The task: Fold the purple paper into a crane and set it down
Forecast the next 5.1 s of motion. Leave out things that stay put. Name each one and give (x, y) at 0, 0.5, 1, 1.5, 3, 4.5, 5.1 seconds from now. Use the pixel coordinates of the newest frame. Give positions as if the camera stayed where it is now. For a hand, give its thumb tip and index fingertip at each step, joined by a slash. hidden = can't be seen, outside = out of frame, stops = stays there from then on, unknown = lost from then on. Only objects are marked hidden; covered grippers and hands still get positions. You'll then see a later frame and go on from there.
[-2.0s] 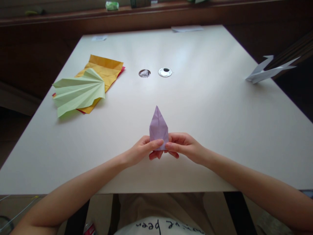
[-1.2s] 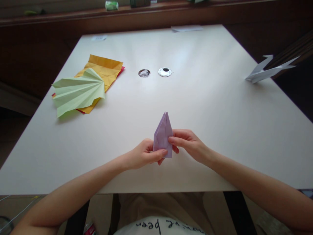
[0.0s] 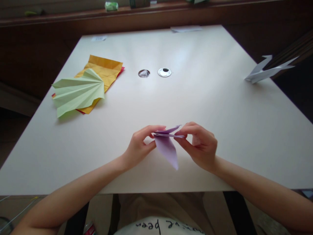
purple origami paper: (166, 140) (164, 136) (162, 136) stops
left hand: (161, 140)/(165, 128) (159, 138)/(159, 127) (158, 133)/(159, 132) (159, 133)/(159, 132) (157, 131)/(158, 132) (157, 131)/(157, 131) (159, 132)/(153, 130)
right hand: (176, 137)/(178, 136) (174, 133)/(176, 134) (169, 133)/(168, 134) (169, 133)/(168, 134) (170, 132)/(171, 134) (172, 130)/(171, 131) (168, 132)/(170, 131)

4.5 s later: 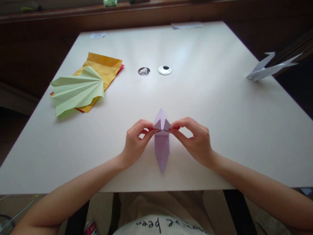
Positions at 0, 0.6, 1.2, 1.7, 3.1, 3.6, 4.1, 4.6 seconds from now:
purple origami paper: (162, 135) (160, 135) (167, 125) (168, 125) (170, 121) (174, 145) (172, 143) (167, 132)
left hand: (156, 130)/(157, 130) (159, 131)/(153, 129) (149, 127)/(150, 120) (159, 132)/(155, 120) (164, 138)/(160, 130) (160, 141)/(163, 141) (159, 141)/(156, 134) (164, 139)/(164, 141)
right hand: (172, 129)/(171, 129) (168, 130)/(171, 130) (178, 120)/(179, 120) (171, 130)/(171, 127) (167, 137)/(167, 134) (170, 144)/(173, 144) (172, 143)/(180, 138) (170, 138)/(167, 140)

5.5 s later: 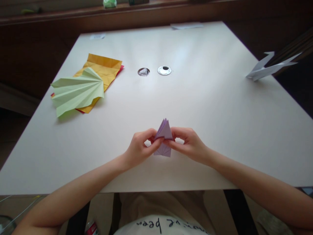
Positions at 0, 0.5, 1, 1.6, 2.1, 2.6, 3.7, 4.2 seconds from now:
purple origami paper: (163, 138) (161, 146) (161, 149) (160, 152) (160, 152) (162, 132) stops
left hand: (162, 139)/(161, 141) (163, 140)/(166, 139) (161, 139)/(167, 139) (158, 134)/(164, 139) (163, 141)/(165, 140) (162, 137)/(161, 123) (159, 136)/(160, 130) (158, 135)/(161, 130)
right hand: (165, 141)/(168, 145) (165, 146)/(172, 149) (164, 150)/(166, 152) (164, 153)/(175, 154) (162, 151)/(169, 153) (164, 138)/(165, 131) (168, 135)/(166, 128) (170, 133)/(168, 132)

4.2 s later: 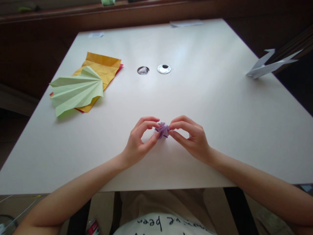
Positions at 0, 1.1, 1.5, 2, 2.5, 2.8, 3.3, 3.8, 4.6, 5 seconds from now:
purple origami paper: (162, 130) (163, 128) (163, 128) (162, 127) (163, 128) (163, 129) (163, 130) (163, 127) (171, 147) (170, 142)
left hand: (158, 134)/(161, 129) (157, 129)/(159, 129) (158, 130)/(160, 131) (154, 129)/(157, 127) (152, 131)/(155, 129) (152, 131)/(155, 130) (157, 131)/(158, 129) (155, 129)/(155, 129) (162, 134)/(163, 130) (163, 136)/(158, 134)
right hand: (170, 132)/(168, 131) (170, 127)/(170, 130) (170, 128)/(168, 131) (174, 127)/(171, 127) (179, 130)/(178, 128) (181, 129)/(180, 128) (173, 130)/(171, 128) (176, 126)/(176, 126) (170, 133)/(170, 131) (171, 125)/(171, 123)

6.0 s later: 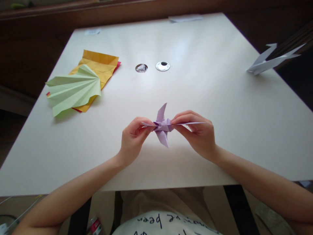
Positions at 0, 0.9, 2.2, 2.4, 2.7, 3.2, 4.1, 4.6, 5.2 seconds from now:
purple origami paper: (163, 125) (161, 128) (163, 149) (163, 150) (163, 150) (163, 141) (164, 132) (166, 126) (165, 128)
left hand: (154, 127)/(154, 127) (151, 125)/(153, 125) (159, 141)/(161, 143) (158, 143)/(163, 146) (158, 141)/(161, 144) (156, 135)/(160, 136) (150, 137)/(151, 139) (157, 131)/(161, 129) (158, 131)/(162, 131)
right hand: (173, 125)/(172, 126) (171, 136)/(170, 133) (170, 143)/(166, 146) (169, 143)/(166, 146) (170, 141)/(166, 146) (172, 135)/(169, 139) (173, 137)/(178, 131) (171, 127)/(170, 130) (169, 131)/(167, 132)

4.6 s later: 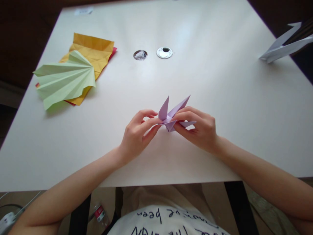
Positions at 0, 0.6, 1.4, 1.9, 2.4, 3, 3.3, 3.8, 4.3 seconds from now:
purple origami paper: (169, 120) (167, 123) (166, 121) (158, 115) (160, 117) (161, 118) (163, 114) (166, 120) (166, 125)
left hand: (158, 126)/(163, 124) (160, 126)/(164, 126) (160, 129)/(161, 127) (153, 122)/(153, 122) (154, 123)/(155, 124) (154, 123)/(155, 124) (154, 122)/(152, 125) (146, 123)/(153, 121) (157, 123)/(158, 120)
right hand: (174, 122)/(173, 125) (172, 126)/(170, 128) (172, 125)/(173, 123) (170, 122)/(168, 124) (169, 122)/(169, 126) (171, 121)/(172, 128) (173, 121)/(176, 127) (170, 126)/(174, 117) (174, 122)/(177, 121)

